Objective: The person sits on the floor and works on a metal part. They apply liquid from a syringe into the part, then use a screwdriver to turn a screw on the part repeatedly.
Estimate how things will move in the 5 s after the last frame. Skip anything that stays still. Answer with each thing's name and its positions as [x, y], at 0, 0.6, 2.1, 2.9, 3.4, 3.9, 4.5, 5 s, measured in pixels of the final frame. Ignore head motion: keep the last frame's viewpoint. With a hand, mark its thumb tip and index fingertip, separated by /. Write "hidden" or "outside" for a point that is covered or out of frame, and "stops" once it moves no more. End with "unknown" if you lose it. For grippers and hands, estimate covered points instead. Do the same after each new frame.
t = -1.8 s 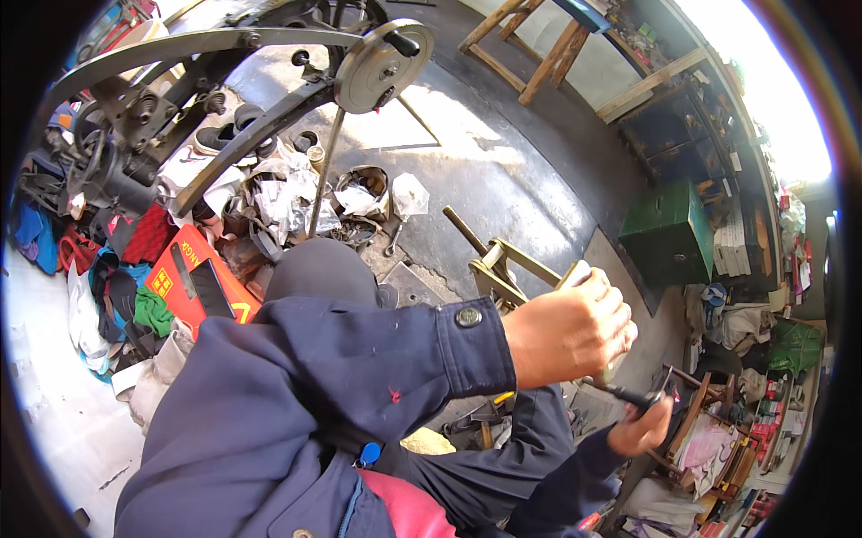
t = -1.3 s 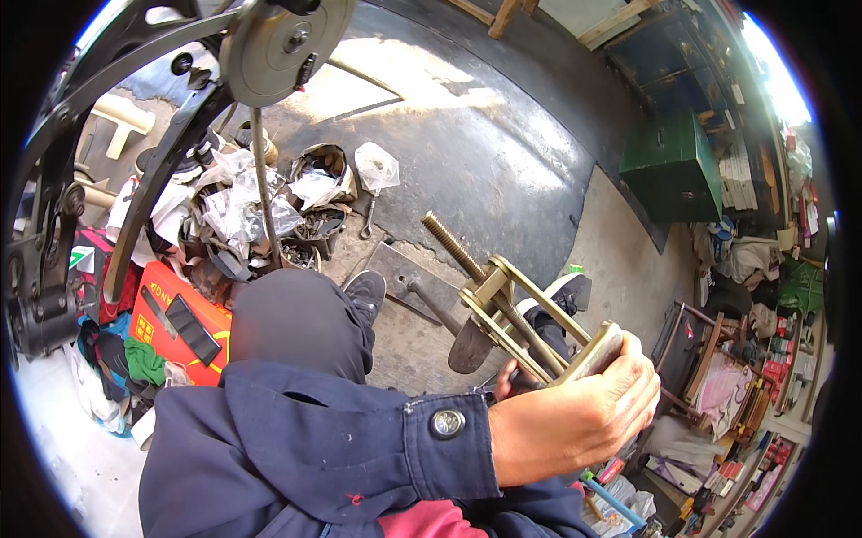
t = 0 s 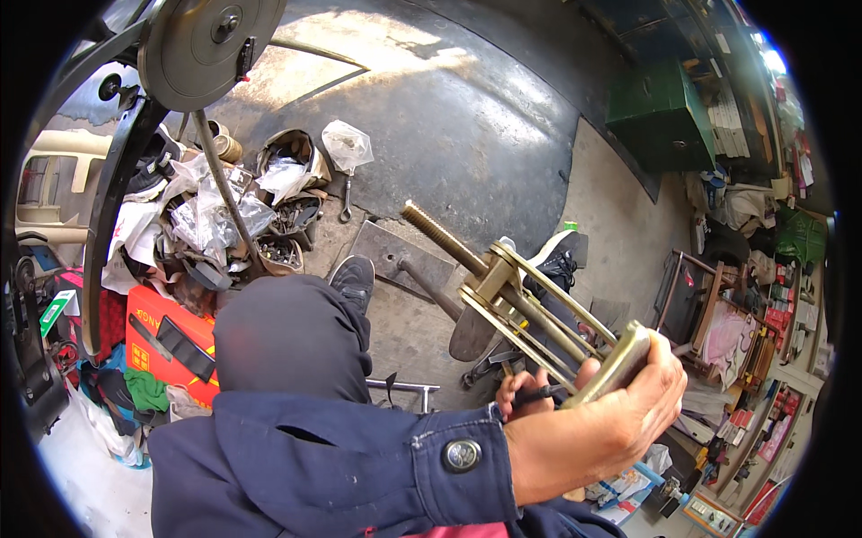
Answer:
brass-colored metal scissor jack: [541, 320] [534, 283] [627, 362] [607, 337] [599, 328] [592, 308] [608, 337] [617, 345]
black-handled screwdriver-like tool: [536, 394] [667, 357] hidden [641, 412] [536, 264] [623, 425] [549, 275] [636, 405]
left hand: [632, 392]/[663, 348] [650, 346]/[671, 304] [617, 321]/[681, 322] [611, 289]/[681, 295] [612, 273]/[688, 294] [621, 253]/[691, 264] [611, 282]/[685, 299] [621, 301]/[684, 299]
right hand: [520, 416]/[508, 402] [711, 362]/[689, 352] [547, 244]/[524, 250] [623, 422]/[654, 407] [557, 228]/[538, 234] [599, 444]/[641, 407] [506, 293]/[491, 294] [616, 414]/[661, 402]

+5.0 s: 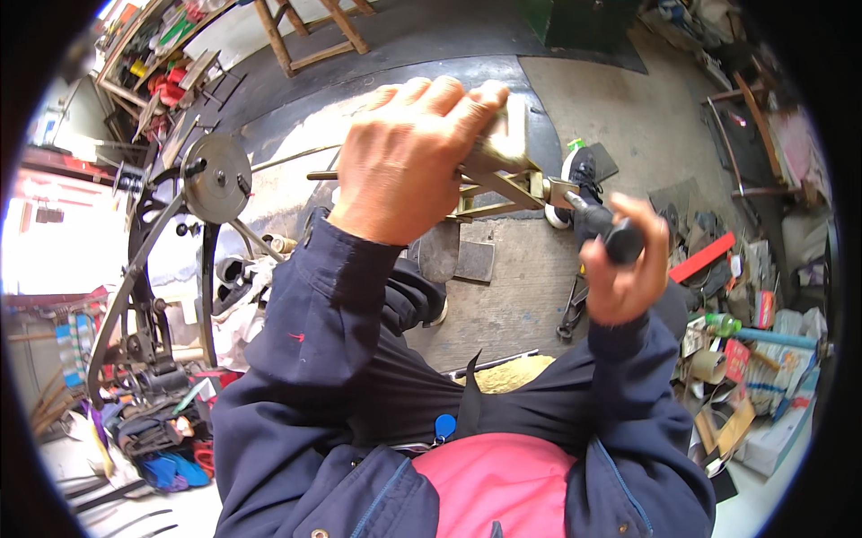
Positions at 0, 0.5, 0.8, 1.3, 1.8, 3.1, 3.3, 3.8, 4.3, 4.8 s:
brass-colored metal scissor jack: [492, 175] [510, 169] [399, 169] [385, 170] [391, 168] [389, 156] [504, 190] [515, 171] [503, 152] [398, 156]
black-handled screwdriver-like tool: [590, 215] [602, 197] [596, 198] [584, 231] [614, 186] [607, 236] [626, 221] [584, 226] [578, 184] [606, 171]
left hand: [458, 145]/[498, 92] [488, 140]/[503, 107] [520, 145]/[528, 117] [501, 143]/[509, 101] [511, 146]/[527, 117] [498, 141]/[520, 107] [489, 143]/[513, 109] [495, 129]/[496, 98] [470, 119]/[480, 82] [517, 149]/[528, 119]
right hand: [574, 238]/[626, 193] [552, 206]/[531, 230] [604, 287]/[609, 284] [551, 303]/[556, 268] [676, 112]/[657, 100] [567, 98]/[561, 119] [555, 184]/[545, 203] [564, 303]/[542, 299] [552, 278]/[568, 235] [620, 97]/[625, 90]

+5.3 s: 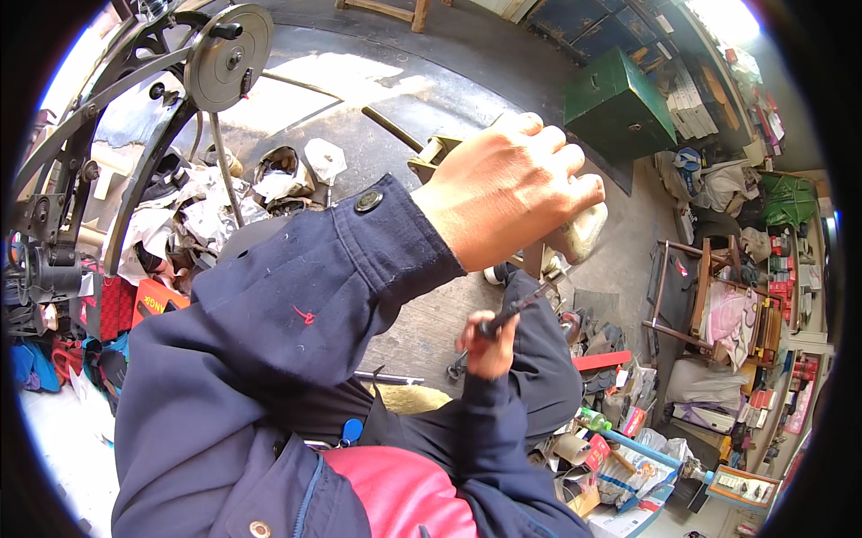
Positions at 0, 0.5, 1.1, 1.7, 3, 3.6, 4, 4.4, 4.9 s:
brass-colored metal scissor jack: [550, 245] [445, 160] [550, 240] [547, 246] [521, 267] [532, 259] [533, 265] [534, 253] [436, 172]
black-handled screwdriver-like tool: [533, 296] [566, 269] [546, 307] [553, 276] [522, 301] [570, 305] [536, 314] [547, 323] [538, 308]
left hand: [554, 203]/[581, 189] [554, 209]/[584, 192] [545, 190]/[577, 177] [564, 200]/[578, 187] [511, 221]/[562, 206] [528, 210]/[578, 192] [541, 224]/[578, 203] [537, 213]/[576, 185] [553, 251]/[583, 193]
right hand: [520, 319]/[474, 317] [630, 204]/[648, 209] [507, 366]/[494, 360] [534, 241]/[507, 238] [480, 302]/[431, 339] [610, 311]/[615, 293] [512, 246]/[505, 239] [544, 386]/[520, 380] [572, 184]/[560, 186]

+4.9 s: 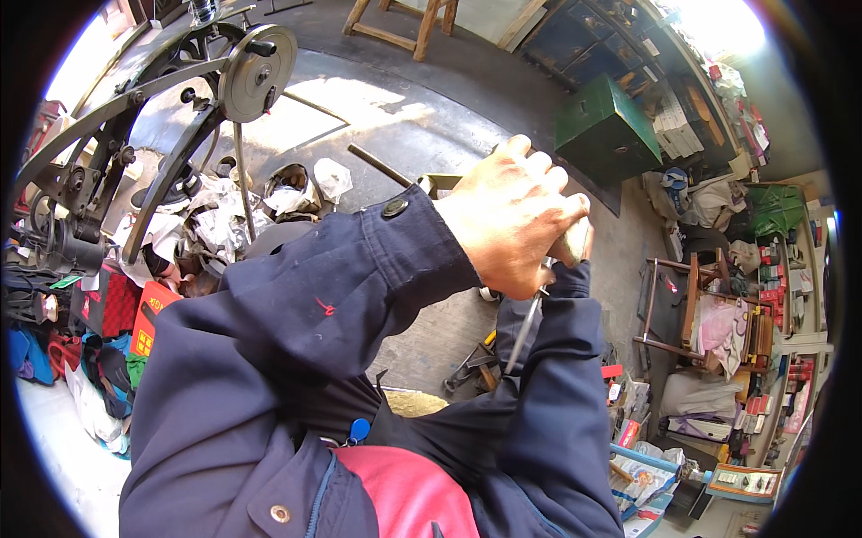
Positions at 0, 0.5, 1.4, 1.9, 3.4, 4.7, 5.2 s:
black-handled screwdriver-like tool: [531, 316] [539, 312] [527, 319] [529, 322] [549, 315] [531, 291] [529, 320]
left hand: [542, 252]/[566, 202] [541, 237]/[555, 205] [541, 230]/[557, 200] [542, 243]/[562, 210] [541, 235]/[562, 204] stops
right hand: [560, 202]/[549, 204] [525, 371]/[508, 364] [528, 381]/[480, 379] [537, 235]/[540, 224] [557, 358]/[554, 360] [504, 312]/[464, 297] [490, 377]/[538, 346]

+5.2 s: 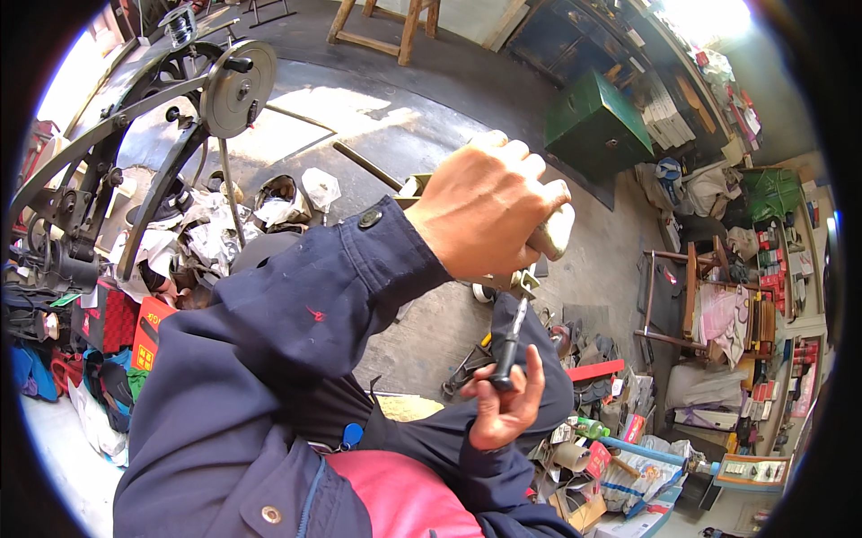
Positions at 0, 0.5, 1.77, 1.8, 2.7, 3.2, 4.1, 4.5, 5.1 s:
brass-colored metal scissor jack: [418, 188] [422, 189] [420, 188] [419, 188] [419, 188] [498, 261] [418, 191] [515, 267] [513, 257]
black-handled screwdriver-like tool: [517, 320] [514, 311] [518, 302] [514, 309] [518, 295] [553, 279] [534, 318] [529, 291] [520, 298]
left hand: [528, 232]/[551, 196] [527, 234]/[549, 203] [537, 240]/[547, 201] [535, 238]/[546, 201] [528, 232]/[551, 195] [521, 217]/[542, 174] [533, 232]/[552, 196] [514, 238]/[546, 197] [505, 244]/[522, 193]
right hand: [480, 379]/[528, 345] [557, 205]/[548, 200] [490, 312]/[455, 330] [489, 333]/[446, 354] [486, 320]/[460, 315] [608, 272]/[591, 269] [521, 384]/[508, 372] [604, 205]/[593, 201] [469, 249]/[452, 261]

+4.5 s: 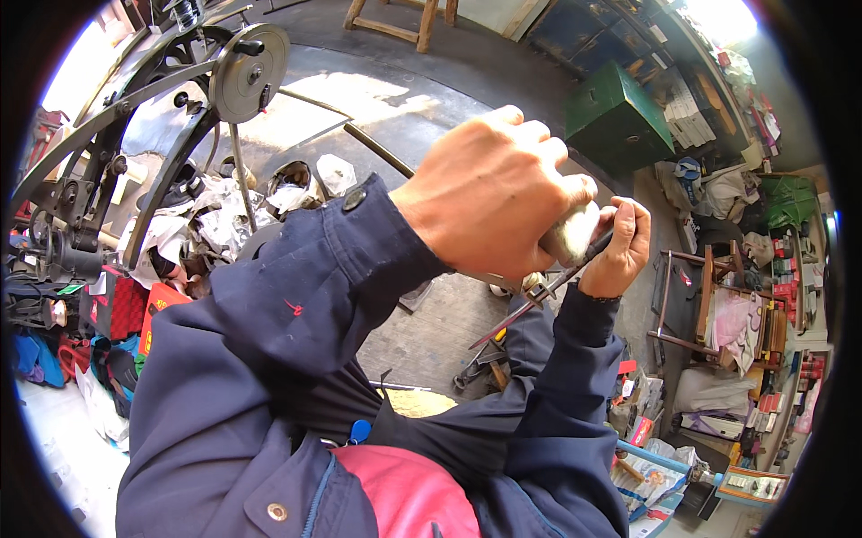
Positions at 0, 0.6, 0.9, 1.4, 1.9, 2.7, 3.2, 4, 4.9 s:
brass-colored metal scissor jack: [539, 266] [538, 256] [539, 236] [550, 259] [549, 253] [542, 249] [538, 242] [539, 241] [524, 233]
black-handled screwdriver-like tool: [550, 289] [538, 293] [508, 304] [578, 261] [503, 312] [521, 295] [493, 317] [510, 316] [555, 280]
left hand: [538, 235]/[574, 194] [529, 241]/[549, 188] [523, 232]/[539, 179] [528, 247]/[557, 202] [529, 241]/[558, 198] [536, 245]/[555, 196] [530, 236]/[557, 187] [526, 236]/[561, 191] [516, 212]/[556, 174]
right hand: [630, 204]/[618, 199] [487, 241]/[469, 253] [466, 370]/[462, 339] [628, 221]/[613, 222] [482, 345]/[444, 349] [580, 173]/[561, 188] [498, 360]/[447, 362] [502, 229]/[486, 236] [572, 168]/[563, 180]

